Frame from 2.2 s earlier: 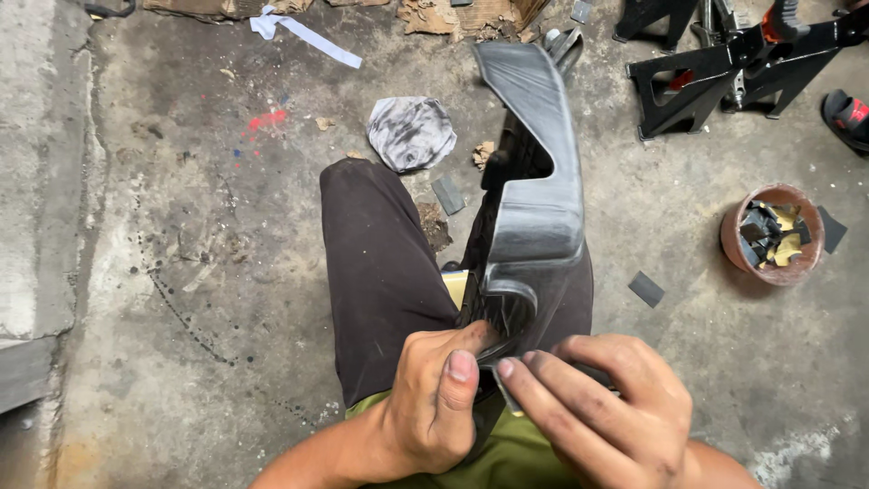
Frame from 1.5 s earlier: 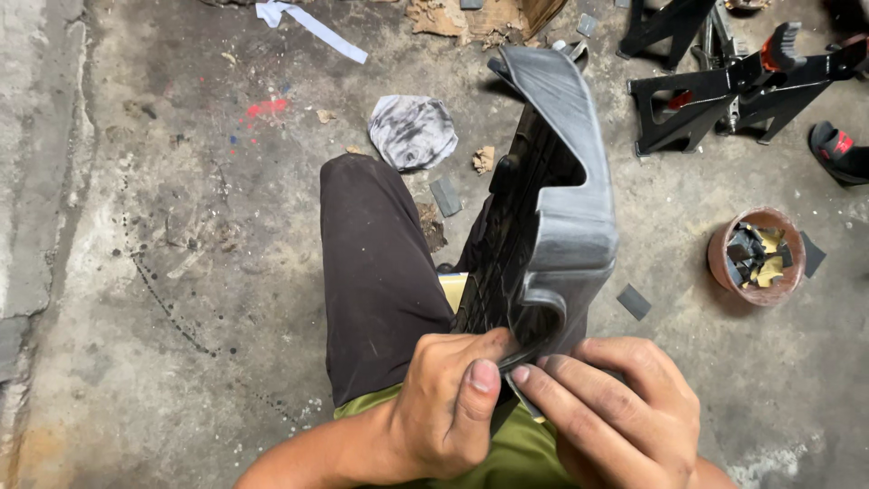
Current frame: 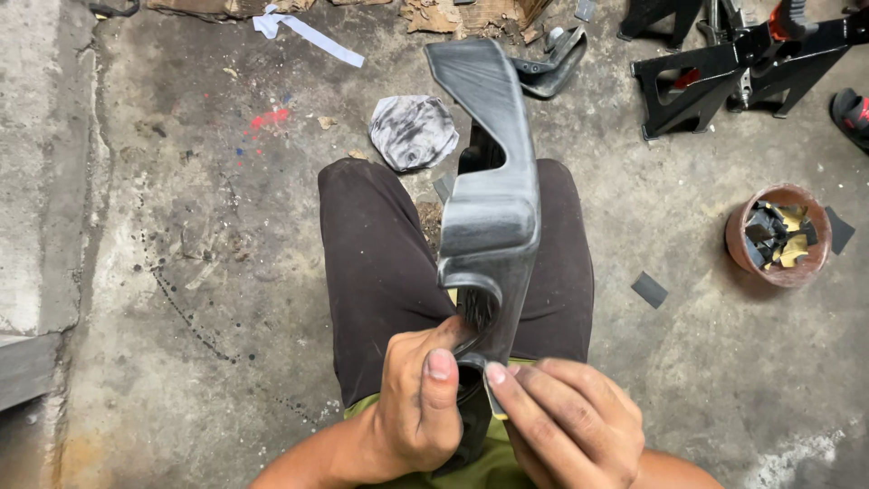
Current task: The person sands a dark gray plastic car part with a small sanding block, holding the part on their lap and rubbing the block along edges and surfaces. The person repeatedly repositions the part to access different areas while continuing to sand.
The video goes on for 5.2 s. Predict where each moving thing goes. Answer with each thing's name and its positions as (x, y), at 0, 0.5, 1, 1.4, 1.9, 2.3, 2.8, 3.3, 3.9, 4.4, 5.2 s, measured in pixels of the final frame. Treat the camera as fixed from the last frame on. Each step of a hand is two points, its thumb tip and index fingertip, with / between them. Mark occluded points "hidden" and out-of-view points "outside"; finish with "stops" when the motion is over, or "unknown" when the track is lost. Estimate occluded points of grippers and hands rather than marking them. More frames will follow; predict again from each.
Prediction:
dark gray plastic engine cover: (500, 299) (496, 301) (507, 290) (527, 277) (523, 265) (522, 271) (524, 270) (527, 268) (524, 272) (535, 272) (544, 275)
folded dark sandpaper block: (494, 394) (497, 397) (513, 370) (549, 344) (538, 312) (540, 326) (538, 334) (539, 323) (541, 319) (542, 329) (552, 331)
left hand: (452, 354)/(488, 333) (444, 344)/(474, 344) (463, 317)/(486, 299) (492, 297)/(507, 290) (483, 281)/(501, 280) (474, 277)/(493, 293) (478, 279)/(493, 293) (486, 284)/(501, 285) (486, 288)/(499, 295) (491, 294)/(504, 297) (486, 320)/(508, 301)
right hand: (511, 395)/(503, 369) (493, 398)/(504, 374) (517, 360)/(520, 340) (543, 337)/(564, 308) (525, 314)/(555, 299) (522, 313)/(554, 300) (515, 325)/(555, 301) (519, 316)/(541, 309) (520, 312)/(540, 302) (520, 327)/(543, 316) (514, 327)/(547, 313)

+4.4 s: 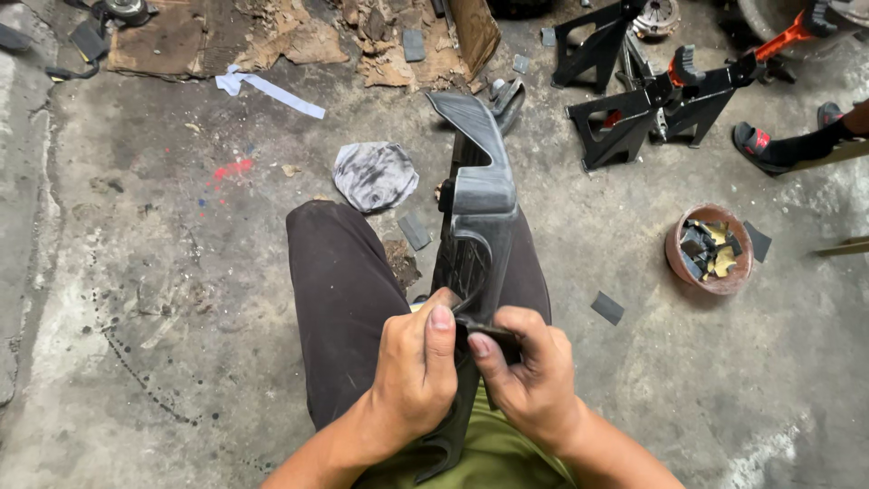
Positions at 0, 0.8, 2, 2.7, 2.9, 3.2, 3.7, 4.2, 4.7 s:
folded dark sandpaper block: (494, 337) (501, 335) (471, 336) (471, 332) (468, 327) (466, 326) (483, 334) (454, 325) (472, 326)
left hand: (445, 307)/(459, 311) (441, 328)/(462, 313) (437, 350)/(462, 341) (436, 353)/(463, 336) (436, 351)/(459, 335) (435, 347)/(461, 323) (428, 340)/(453, 315) (420, 349)/(448, 322) (434, 357)/(460, 332)
right hand: (476, 337)/(495, 325) (468, 335)/(495, 320) (453, 343)/(472, 333) (458, 332)/(479, 330) (453, 331)/(474, 331) (452, 328)/(473, 330) (462, 321)/(476, 321) (446, 334)/(464, 331) (460, 321)/(480, 324)

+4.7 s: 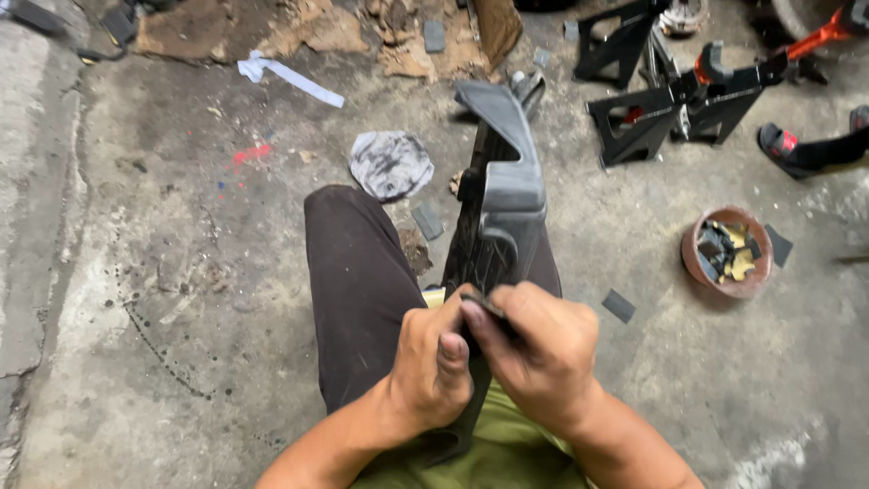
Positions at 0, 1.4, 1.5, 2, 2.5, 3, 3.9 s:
dark gray plastic engine cover: (497, 261) (472, 233) (473, 229) (463, 238) (463, 263) (426, 267) (424, 266)
folded dark sandpaper block: (489, 310) (498, 272) (502, 223) (488, 280) (497, 235) (449, 203) (500, 107)
left hand: (452, 336)/(476, 316) (449, 225)/(454, 245) (449, 223)/(453, 242) (442, 227)/(446, 251) (434, 244)/(444, 242) (387, 233)/(402, 239) (367, 247)/(385, 237)
right hand: (477, 305)/(496, 308) (474, 235)/(497, 247) (471, 227)/(498, 241) (469, 237)/(488, 246) (470, 225)/(487, 238) (433, 207)/(448, 216) (477, 104)/(488, 118)

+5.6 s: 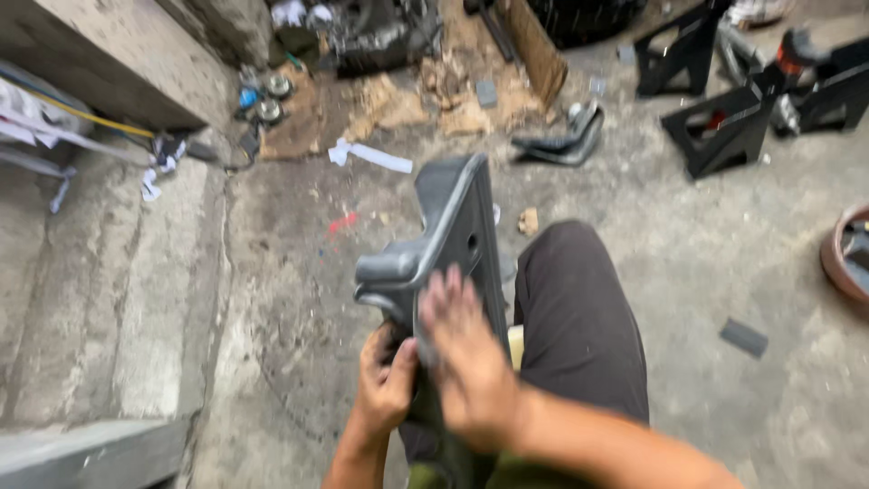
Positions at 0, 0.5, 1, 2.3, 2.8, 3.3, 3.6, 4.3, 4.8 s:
dark gray plastic engine cover: (428, 292) (445, 322) (446, 314) (517, 345) (514, 335) (494, 328) (488, 296) (454, 291) (451, 271)
folded dark sandpaper block: (428, 326) (507, 123) (571, 301) (509, 218) (506, 271) (516, 293) (563, 298) (472, 258) (481, 264)
left hand: (418, 342)/(415, 341) (386, 353)/(399, 307) (399, 343)/(403, 326) (496, 418)/(495, 399) (488, 408)/(487, 389) (482, 392)/(485, 374) (472, 347)/(481, 323) (443, 277)/(458, 264) (452, 292)/(467, 274)
right hand: (445, 341)/(424, 274) (525, 166)/(504, 144) (569, 312)/(569, 257) (528, 265)/(482, 212) (535, 292)/(485, 239) (539, 342)/(470, 284) (577, 328)/(566, 250) (469, 285)/(461, 252) (491, 285)/(466, 260)

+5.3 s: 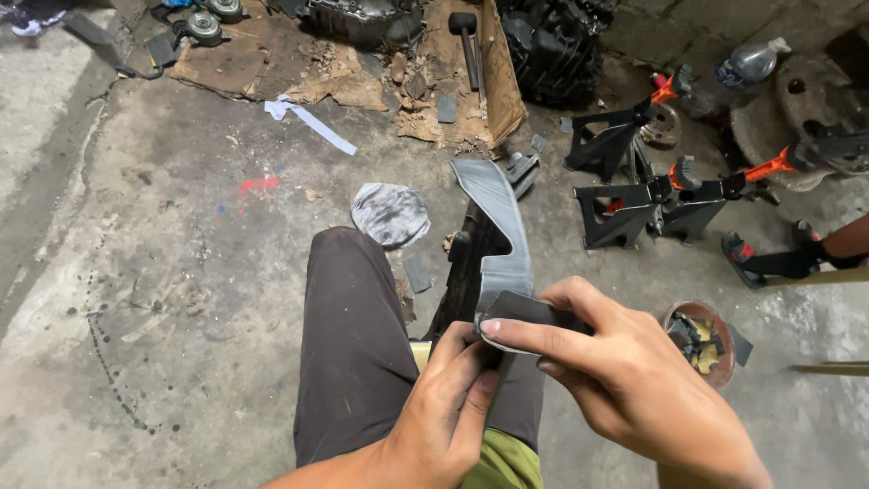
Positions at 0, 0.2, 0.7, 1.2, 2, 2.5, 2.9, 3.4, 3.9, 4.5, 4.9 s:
dark gray plastic engine cover: (496, 288) (492, 280) (463, 289) (415, 305) (380, 315) (381, 312) (411, 310) (466, 291) (438, 295) (406, 371) (412, 398)
folded dark sandpaper block: (530, 318) (526, 313) (502, 318) (456, 363) (424, 410) (435, 360) (479, 352) (541, 295) (620, 295) (546, 352) (572, 384)
left hand: (492, 376)/(507, 348) (483, 370)/(497, 341) (458, 346)/(472, 325) (414, 381)/(431, 359) (345, 397)/(366, 361) (355, 382)/(372, 341) (394, 362)/(387, 329) (514, 314)/(509, 284) (339, 289)/(351, 218) (403, 348)/(423, 298) (486, 393)/(477, 335)
right hand: (550, 358)/(501, 326) (538, 349)/(492, 317) (501, 349)/(471, 309) (447, 413)/(448, 367) (422, 450)/(419, 389) (428, 406)/(434, 356) (471, 379)/(495, 325) (542, 269)/(553, 258) (616, 285)/(628, 270) (542, 337)/(537, 326) (568, 382)/(569, 372)

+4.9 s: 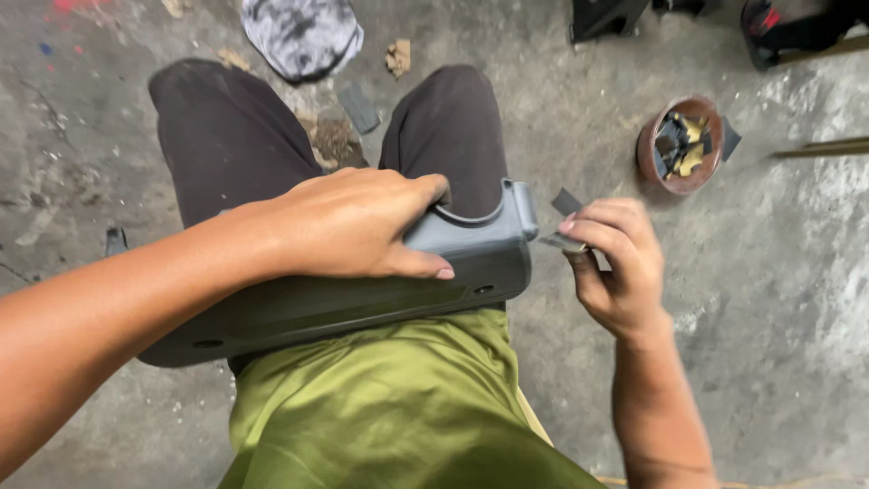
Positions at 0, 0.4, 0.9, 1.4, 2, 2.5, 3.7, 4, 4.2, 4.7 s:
dark gray plastic engine cover: (346, 296) (342, 314) (343, 340) (476, 265) (481, 276) (482, 279) (468, 309) (476, 302) (461, 316) (424, 345)
folded dark sandpaper block: (565, 242) (462, 231) (488, 249) (506, 257) (497, 251) (519, 262) (543, 274) (550, 248) (618, 231) (592, 240)
left hand: (446, 277)/(431, 192) (456, 282)/(436, 215) (465, 284)/(438, 242) (467, 292)/(445, 259) (466, 306)/(445, 259) (456, 315)/(460, 255) (459, 342)/(459, 278) (456, 346)/(447, 279) (435, 361)/(424, 288) (409, 382)/(385, 320)
right hand: (558, 238)/(562, 227) (484, 238)/(480, 219) (476, 242)/(498, 247) (487, 250)/(511, 255) (500, 255)/(517, 256) (520, 253)/(532, 262) (518, 295)/(539, 299) (537, 248)/(552, 250) (590, 229)/(616, 227) (558, 326)/(558, 326)

